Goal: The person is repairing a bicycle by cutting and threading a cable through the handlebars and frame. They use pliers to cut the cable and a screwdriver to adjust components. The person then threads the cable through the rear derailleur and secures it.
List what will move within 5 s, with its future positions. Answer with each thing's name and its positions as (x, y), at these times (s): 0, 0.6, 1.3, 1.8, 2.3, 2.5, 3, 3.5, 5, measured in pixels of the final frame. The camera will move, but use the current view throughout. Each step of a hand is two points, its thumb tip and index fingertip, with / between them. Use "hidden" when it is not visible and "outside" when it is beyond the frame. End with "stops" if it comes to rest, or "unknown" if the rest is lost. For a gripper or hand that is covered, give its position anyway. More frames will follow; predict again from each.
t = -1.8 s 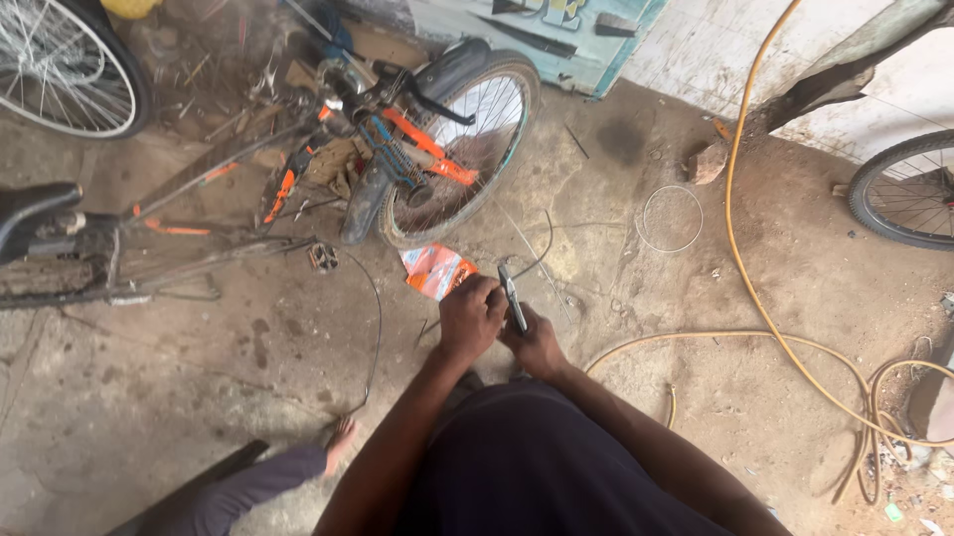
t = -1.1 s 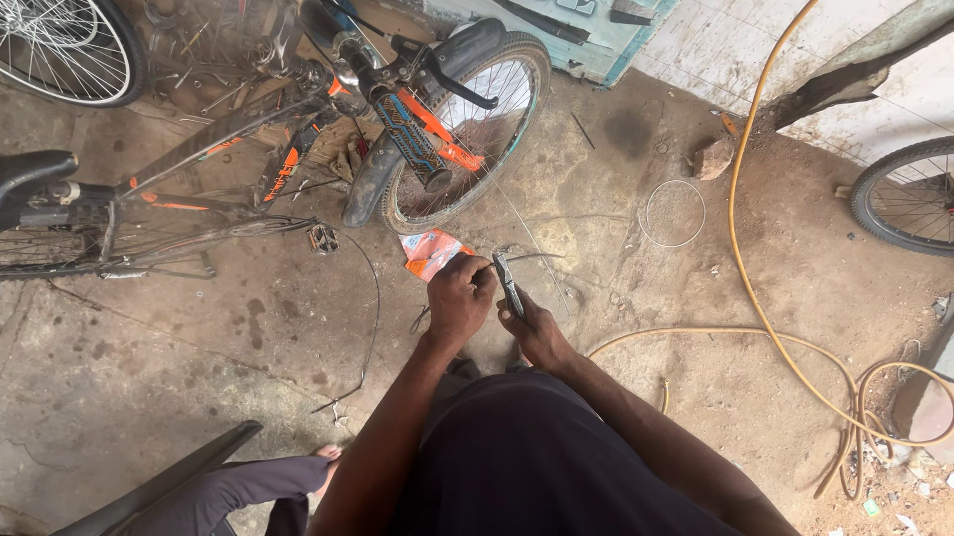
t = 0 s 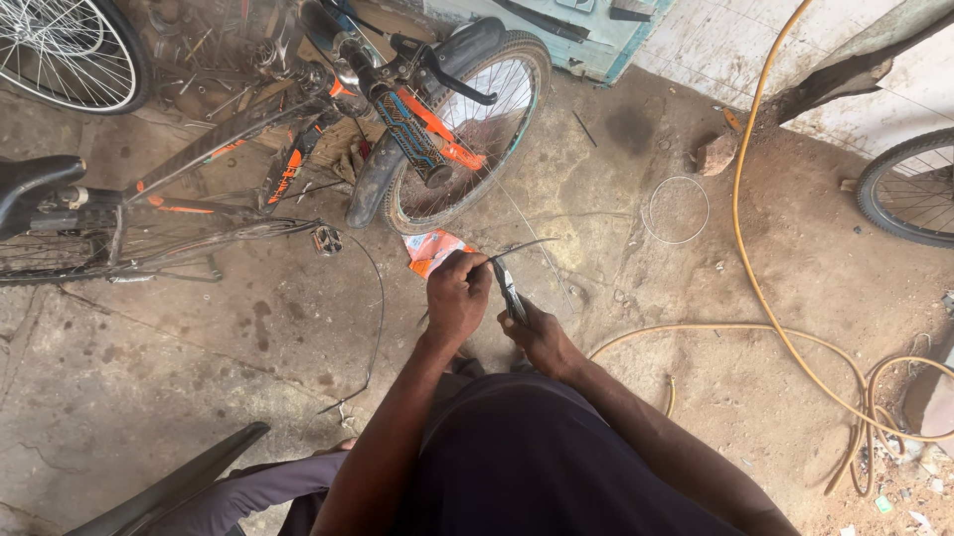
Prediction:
metal pliers: (510, 293) (519, 302) (513, 300) (513, 297) (510, 295) (512, 289) (512, 283) (563, 242) (376, 325)
black cable housing: (447, 289) (453, 284) (448, 290) (451, 281) (449, 284) (449, 277) (447, 273) (372, 264) (333, 242)
black cable housing offcut: (534, 241) (531, 240) (540, 242) (552, 223) (525, 247) (562, 211) (534, 218) (625, 184) hidden
left hand: (484, 264)/(485, 261) (496, 274)/(497, 269) (491, 277)/(484, 273) (490, 274)/(490, 266) (478, 276)/(483, 265) (488, 270)/(487, 263) (478, 263)/(478, 258) (369, 228)/(373, 216) (338, 218)/(349, 222)
right hand: (506, 320)/(504, 319) (516, 330)/(499, 315) (514, 327)/(510, 307) (514, 324)/(506, 312) (512, 323)/(514, 296) (513, 322)/(500, 302) (517, 308)/(514, 287) (554, 265)/(548, 251) (365, 344)/(363, 330)

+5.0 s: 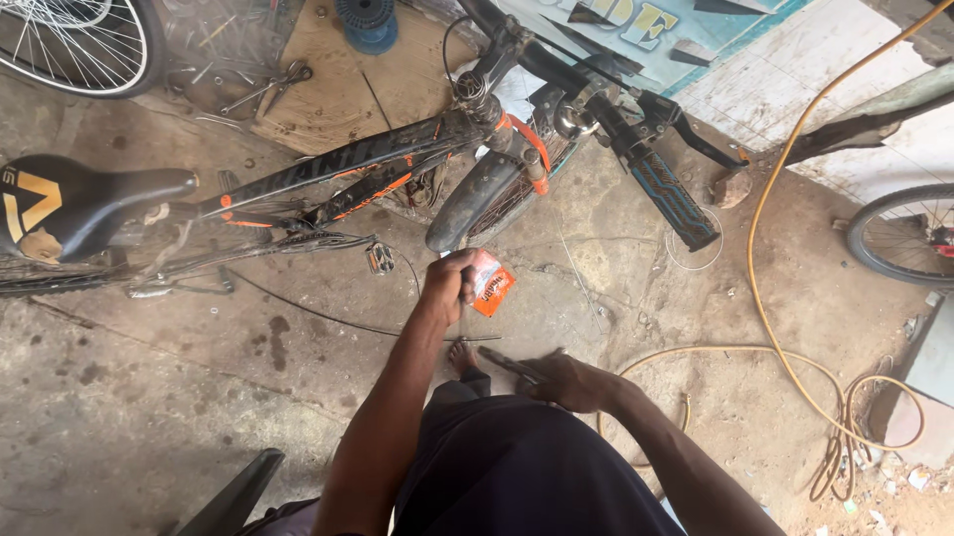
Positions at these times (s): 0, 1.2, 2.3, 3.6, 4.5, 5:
metal pliers: (513, 365) (466, 100) (489, 103) stops
black cable housing: (464, 275) (440, 300) (516, 292) (695, 186) (524, 4) outside
left hand: (472, 251)/(480, 255) (439, 332)/(448, 332) (514, 306)/(521, 297) (706, 176)/(707, 162) outside outside
right hand: (529, 390)/(515, 373) (454, 106)/(454, 108) (523, 169)/(536, 136) (868, 78)/(874, 65) outside outside

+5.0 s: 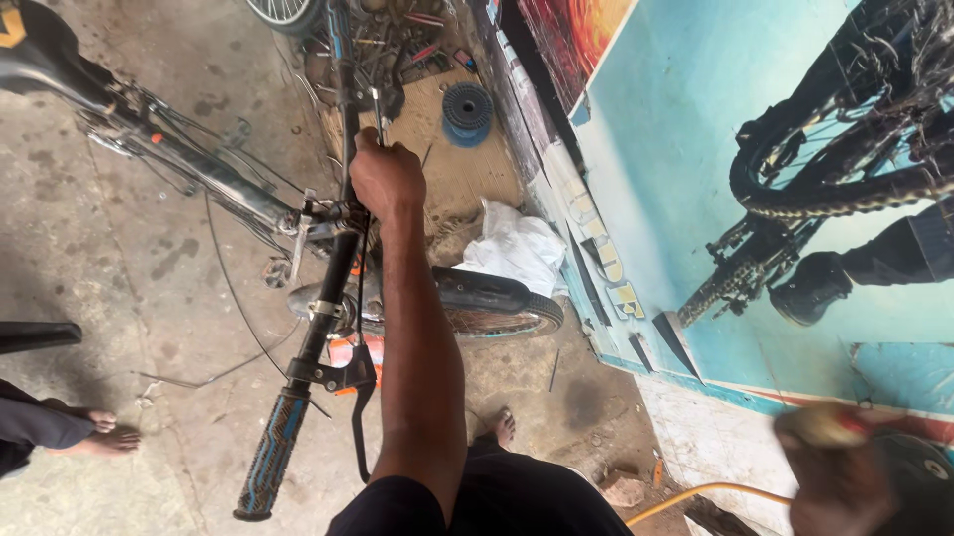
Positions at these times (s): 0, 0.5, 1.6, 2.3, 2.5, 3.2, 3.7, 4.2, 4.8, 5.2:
black cable housing: (379, 131) (367, 128) (375, 111) (425, 202) (430, 191) (444, 192) (447, 191) (460, 211) (477, 317) (466, 457)
oil bottle with red cap: (820, 429) (606, 311) (585, 327) (519, 159) (472, 120) (430, 100) (431, 104) (447, 138) (508, 266) (482, 455)
silver inner brake wire: (379, 116) (366, 115) hidden hidden (383, 137) (390, 142) (392, 146) (397, 160) (435, 246) (441, 364)
left hand: (395, 148)/(373, 135) (371, 135)/(368, 140) (379, 120)/(374, 122) (389, 154)/(383, 139) (380, 143)/(392, 143) (379, 142)/(389, 140) (381, 145)/(391, 144) (392, 169)/(403, 169) (447, 277)/(453, 278) (440, 412)/(449, 412)
right hand: (791, 434)/(828, 410) (585, 341)/(596, 300) (566, 345)/(572, 312) (516, 185)/(520, 136) (466, 141)/(469, 101) (430, 120)/(430, 77) (428, 124)/(428, 80) (442, 155)/(438, 113) (502, 278)/(504, 240) (480, 455)/(486, 417)

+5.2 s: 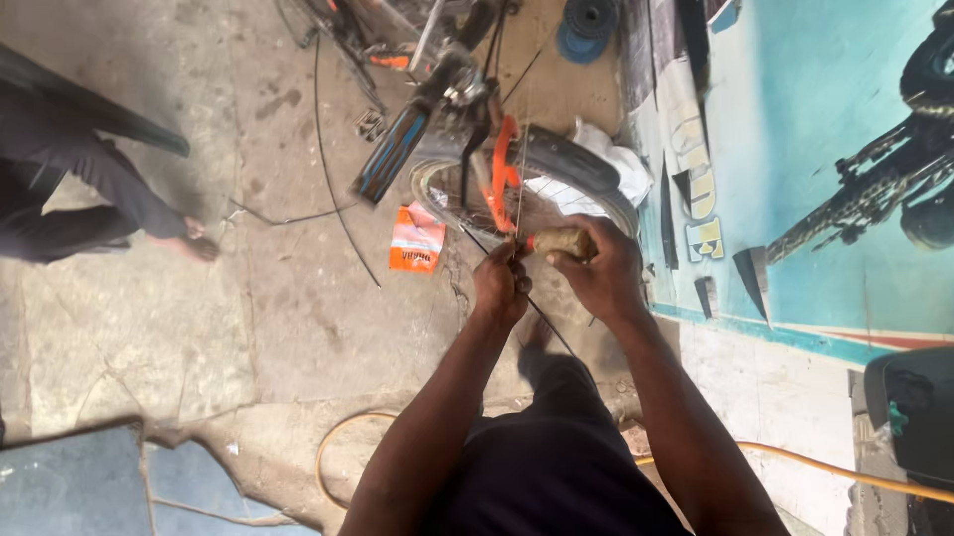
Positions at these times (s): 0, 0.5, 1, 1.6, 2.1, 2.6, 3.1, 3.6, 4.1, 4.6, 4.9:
black cable housing: (522, 292) (486, 357) (444, 410) (462, 441) (471, 437) (427, 459) (387, 415) (374, 423) (379, 412) (362, 451) (362, 467)
oil bottle with red cap: (560, 241) (529, 319) (475, 378) (764, 430) (919, 427) hidden hidden hidden hidden hidden hidden
silver inner brake wire: (520, 201) (487, 286) (457, 290) (523, 330) (472, 349) (403, 395) (338, 439) (422, 384) (432, 387) (416, 434) (422, 446)
left hand: (509, 243)/(517, 246) (475, 314)/(483, 318) (430, 364)/(439, 371) (482, 395)/(485, 409) (493, 393)/(499, 400) (441, 414)/(449, 413) (397, 409)/(398, 410) (386, 414)/(391, 416) (396, 402)/(402, 405) (386, 430)/(385, 434) (391, 447)/(391, 446)
right hand: (551, 258)/(567, 222) (522, 331)/(527, 295) (469, 388)/(477, 354) (744, 440)/(761, 419) (646, 397)/(659, 379) (500, 380)/(496, 374) (455, 400)/(446, 389) (474, 352)/(469, 359) (425, 392)/(417, 388) (429, 433)/(420, 416) (438, 439)/(428, 422)

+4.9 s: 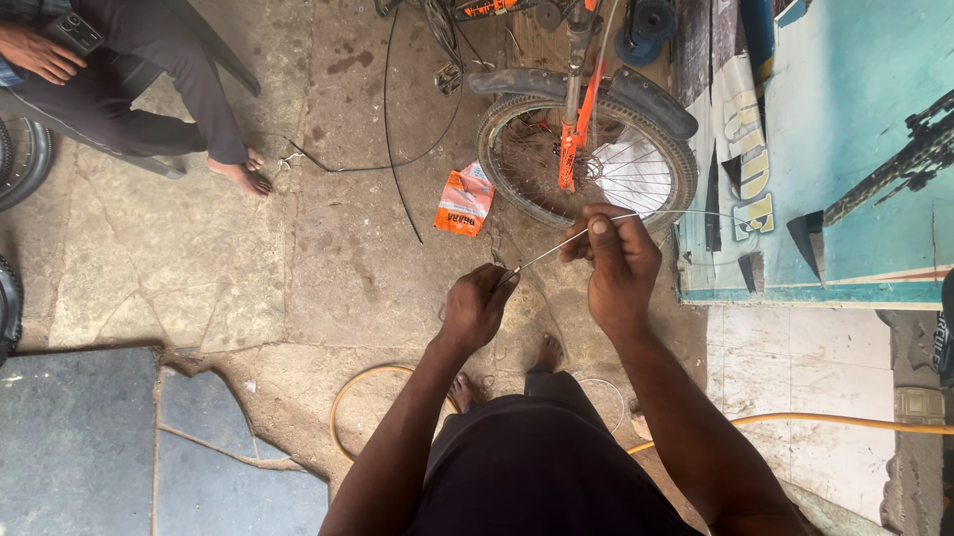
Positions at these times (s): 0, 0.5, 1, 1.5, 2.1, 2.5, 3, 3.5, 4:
black cable housing: (480, 298) (475, 313) (474, 307) (474, 308) (453, 292) (460, 291) (542, 229) (510, 234) (481, 220)
silver inner brake wire: (578, 235) (579, 244) (582, 240) (582, 240) (570, 245) (589, 243) (700, 174) (781, 148) (179, 393)
left hand: (514, 277)/(507, 284) (518, 287)/(512, 291) (517, 280)/(511, 289) (517, 282)/(510, 292) (533, 265)/(531, 262) (540, 270)/(535, 264) (451, 297)/(452, 290) (350, 359)/(349, 349) (269, 362)/(237, 353)
right hand: (601, 222)/(586, 214) (602, 232)/(587, 224) (606, 227)/(592, 219) (601, 229)/(589, 223) (579, 242)/(566, 242) (608, 225)/(585, 238) (699, 164)/(674, 174) (739, 126)/(708, 133) (677, 136)/(661, 146)

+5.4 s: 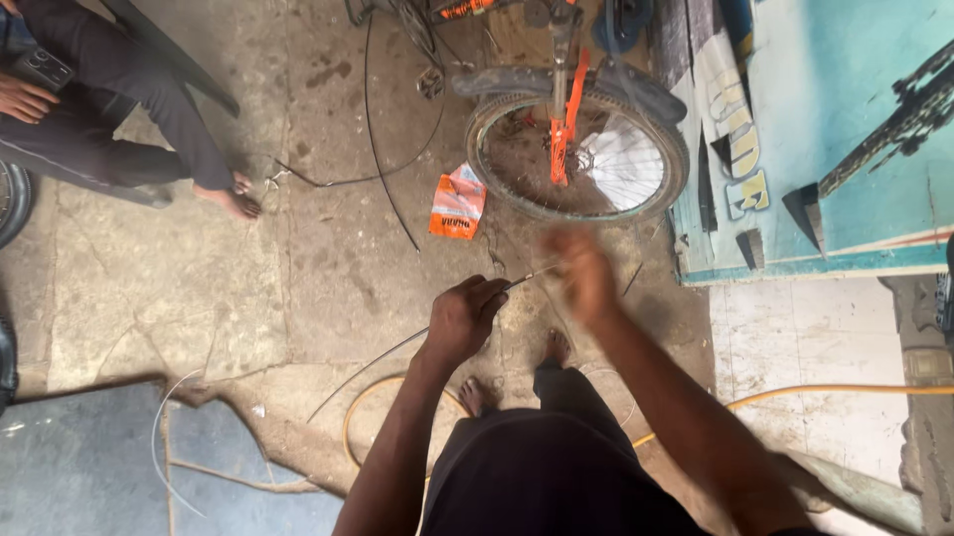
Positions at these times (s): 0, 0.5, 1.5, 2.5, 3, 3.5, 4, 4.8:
black cable housing: (425, 331) (477, 248) (533, 64) (616, 17) outside outside outside outside
silver inner brake wire: (157, 424) (162, 357) hidden hidden hidden hidden hidden hidden
left hand: (504, 292)/(507, 281) (546, 241)/(551, 233) (547, 74)/(547, 67) (616, 34)/(615, 29) (588, 34)/(605, 36) (594, 68)/(609, 70) (528, 69)/(530, 72) (475, 3)/(478, 2)
right hand: (567, 241)/(546, 235) (596, 203)/(571, 209) (638, 51)/(620, 61) (625, 37)/(613, 40) outside outside outside outside

